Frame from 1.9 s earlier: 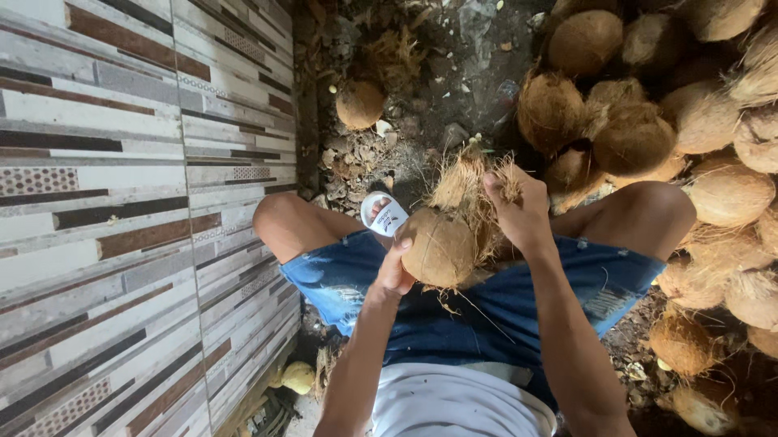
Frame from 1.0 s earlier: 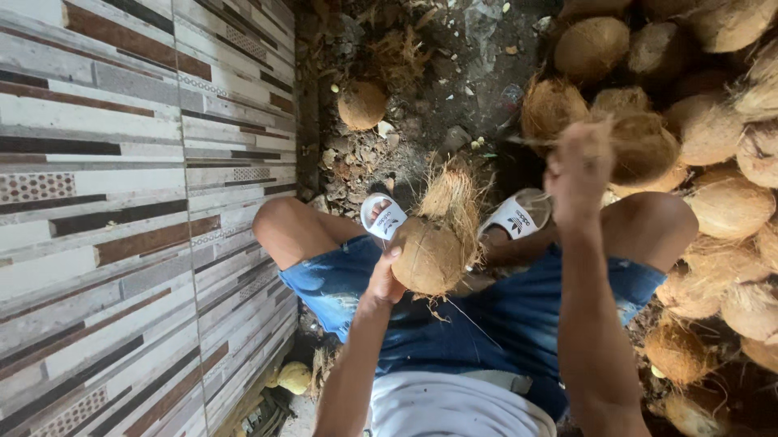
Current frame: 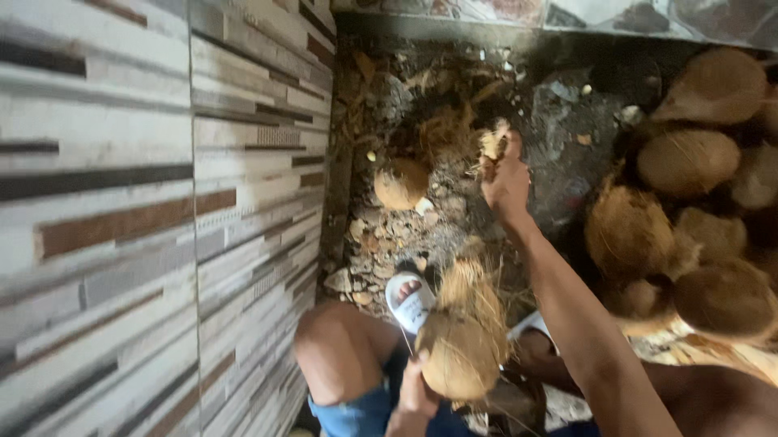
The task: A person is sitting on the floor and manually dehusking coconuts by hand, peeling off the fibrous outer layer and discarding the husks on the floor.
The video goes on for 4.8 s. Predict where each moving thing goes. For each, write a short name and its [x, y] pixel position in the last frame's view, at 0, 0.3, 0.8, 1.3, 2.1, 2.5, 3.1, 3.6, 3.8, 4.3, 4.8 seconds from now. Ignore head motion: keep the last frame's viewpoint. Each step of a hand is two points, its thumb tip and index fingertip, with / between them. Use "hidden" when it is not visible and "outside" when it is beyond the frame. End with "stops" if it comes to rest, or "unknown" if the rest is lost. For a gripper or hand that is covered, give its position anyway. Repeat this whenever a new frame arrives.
partly husked coconut with fibrous tuft: [461, 344] [462, 347] [463, 348] [475, 359] outside outside outside [510, 433] [509, 429] [506, 410] [512, 423]
clump of coconut husk fibers: [492, 147] [453, 115] [442, 122] [448, 123] stops
left hand: [427, 359]/[441, 338] [430, 361]/[444, 340] [430, 362]/[445, 339] [437, 367]/[454, 331] outside/[503, 412] outside/[503, 412] outside/[494, 402] outside/[492, 395] outside/[488, 390] [485, 422]/[479, 376] outside/[484, 382]
right hand: [486, 164]/[514, 138] [478, 128]/[466, 120] [440, 163]/[453, 118] [531, 273]/[526, 262] [606, 415]/[607, 412] [638, 426]/[619, 415] outside outside outside [569, 431]/outside outside

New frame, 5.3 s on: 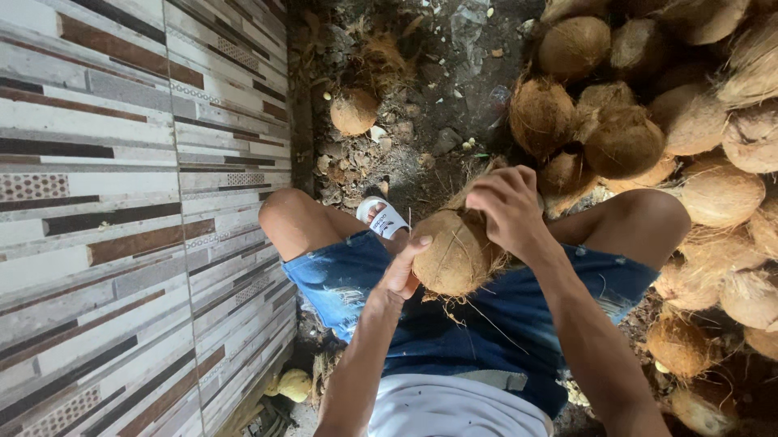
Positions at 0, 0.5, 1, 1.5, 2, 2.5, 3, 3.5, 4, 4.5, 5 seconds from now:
right hand: [473, 205]/[467, 209] [516, 183]/[507, 184] [481, 217]/[468, 223] [473, 202]/[473, 202] [485, 227]/[463, 228] [475, 218]/[469, 217] [472, 225]/[461, 219] [482, 207]/[479, 215] [499, 226]/[489, 205] [480, 222]/[474, 218] [511, 189]/[502, 202]

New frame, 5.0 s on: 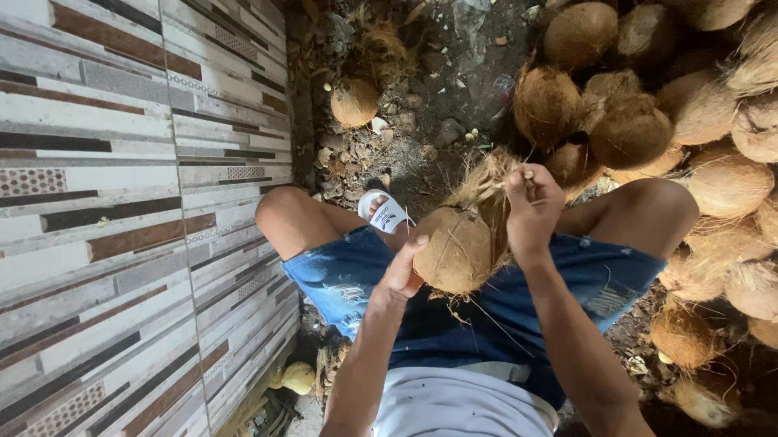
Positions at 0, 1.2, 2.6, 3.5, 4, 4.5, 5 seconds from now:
partly husked coconut with fibrous tuft: [456, 243] [457, 244] [444, 240] [445, 238] [441, 235] stops
bunch of coconut husk strands: [518, 181] [521, 177] [488, 194] [490, 176] [490, 163] [476, 188] [472, 187]
left hand: [430, 235]/[442, 226] [433, 242]/[437, 228] [421, 237]/[418, 223] [428, 236]/[422, 219] [418, 234]/[416, 221] [421, 234]/[416, 213] [422, 229]/[417, 211]
right hand: [515, 180]/[506, 193] [532, 161]/[520, 169] [481, 198]/[470, 198] [479, 221]/[476, 225] [485, 181]/[482, 172] [479, 203]/[474, 193] [475, 203]/[464, 190]

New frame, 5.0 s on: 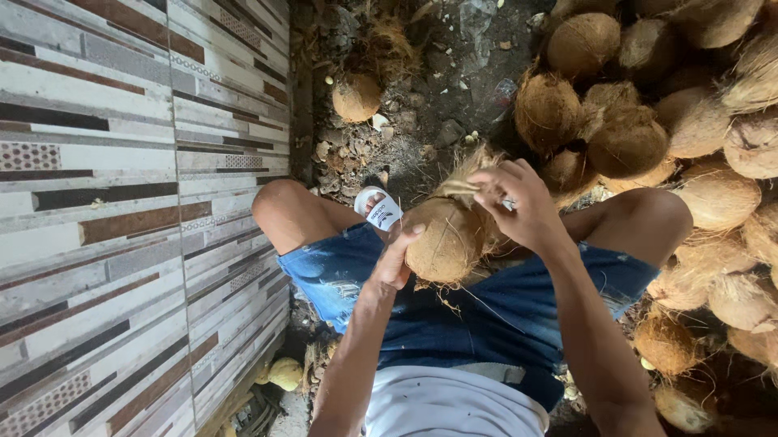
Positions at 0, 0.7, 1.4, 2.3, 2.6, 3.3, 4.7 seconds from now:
partly husked coconut with fibrous tuft: [444, 233] [451, 239] [452, 241] [455, 246] [457, 247] [452, 245] [448, 237]
bunch of coconut husk strands: [479, 188] [479, 188] [484, 196] [498, 190] [496, 182] [569, 173] [536, 182]
left hand: [425, 228]/[419, 210] [432, 233]/[426, 214] [429, 237]/[422, 218] [437, 245]/[428, 219] [440, 242]/[432, 217] [429, 242]/[427, 217] [425, 241]/[426, 214]
right hand: [481, 204]/[471, 190] [491, 191]/[479, 187] [485, 208]/[471, 191] [500, 227]/[473, 220] [490, 212]/[472, 212] [569, 160]/[558, 164] [520, 168]/[514, 189]

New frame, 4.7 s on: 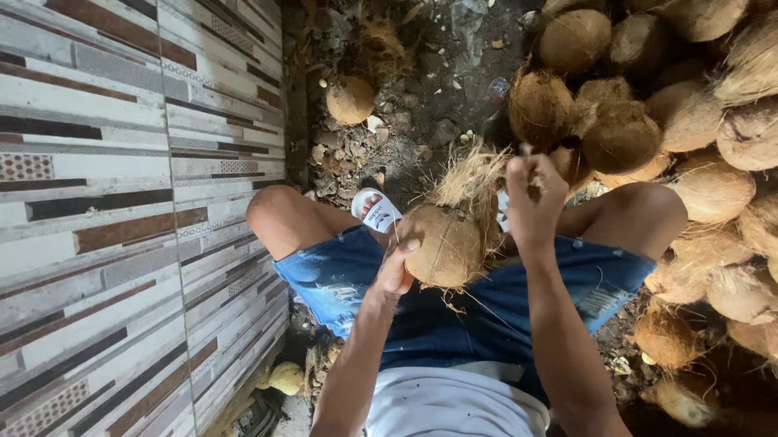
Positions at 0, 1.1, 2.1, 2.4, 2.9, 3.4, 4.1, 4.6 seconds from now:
partly husked coconut with fibrous tuft: [445, 237] [437, 232] [433, 227] [425, 220] [427, 225] [428, 221] [430, 223] [437, 227]
bunch of coconut husk strands: [530, 180] [485, 169] [494, 179] [495, 199] [509, 170] [489, 180] [498, 180] [488, 186]
left hand: [422, 241]/[423, 213] [417, 249]/[415, 212] [407, 248]/[406, 205] [382, 230]/[408, 209] [388, 232]/[409, 213] [395, 235]/[403, 206] [400, 240]/[402, 207] [411, 250]/[408, 207]
right hand: [514, 165]/[509, 187] [473, 166]/[491, 211] [473, 188]/[485, 203] [492, 177]/[481, 193] [483, 173]/[504, 165] [472, 190]/[480, 170] [478, 190]/[496, 166] [461, 188]/[486, 188]

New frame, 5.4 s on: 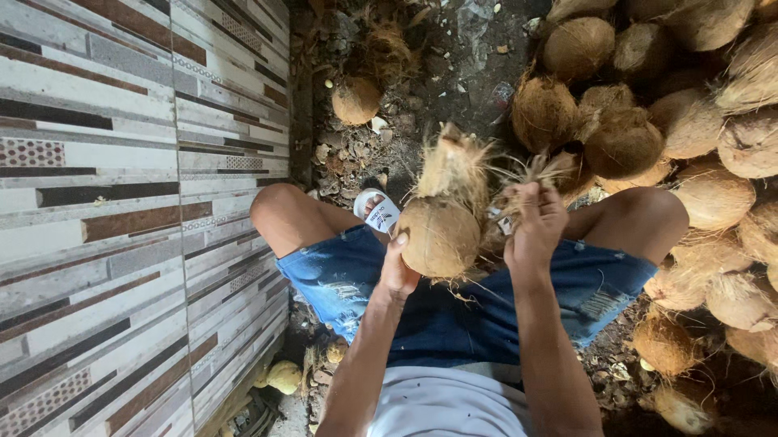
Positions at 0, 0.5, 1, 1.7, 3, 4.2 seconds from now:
partly husked coconut with fibrous tuft: [440, 226] [429, 214] [424, 204] [406, 195] [446, 232] [450, 231]
bunch of coconut husk strands: [529, 185] [552, 222] [535, 244] [579, 224] [516, 190] [523, 191]
left hand: [404, 235]/[417, 210] [379, 223]/[407, 205] [379, 216]/[407, 199] [372, 216]/[388, 194] [414, 252]/[412, 215] [416, 251]/[414, 205]
right hand: [530, 185]/[516, 180] [561, 230]/[578, 209] [548, 244]/[529, 242] [577, 232]/[584, 220] [501, 193]/[495, 196] [512, 185]/[515, 193]

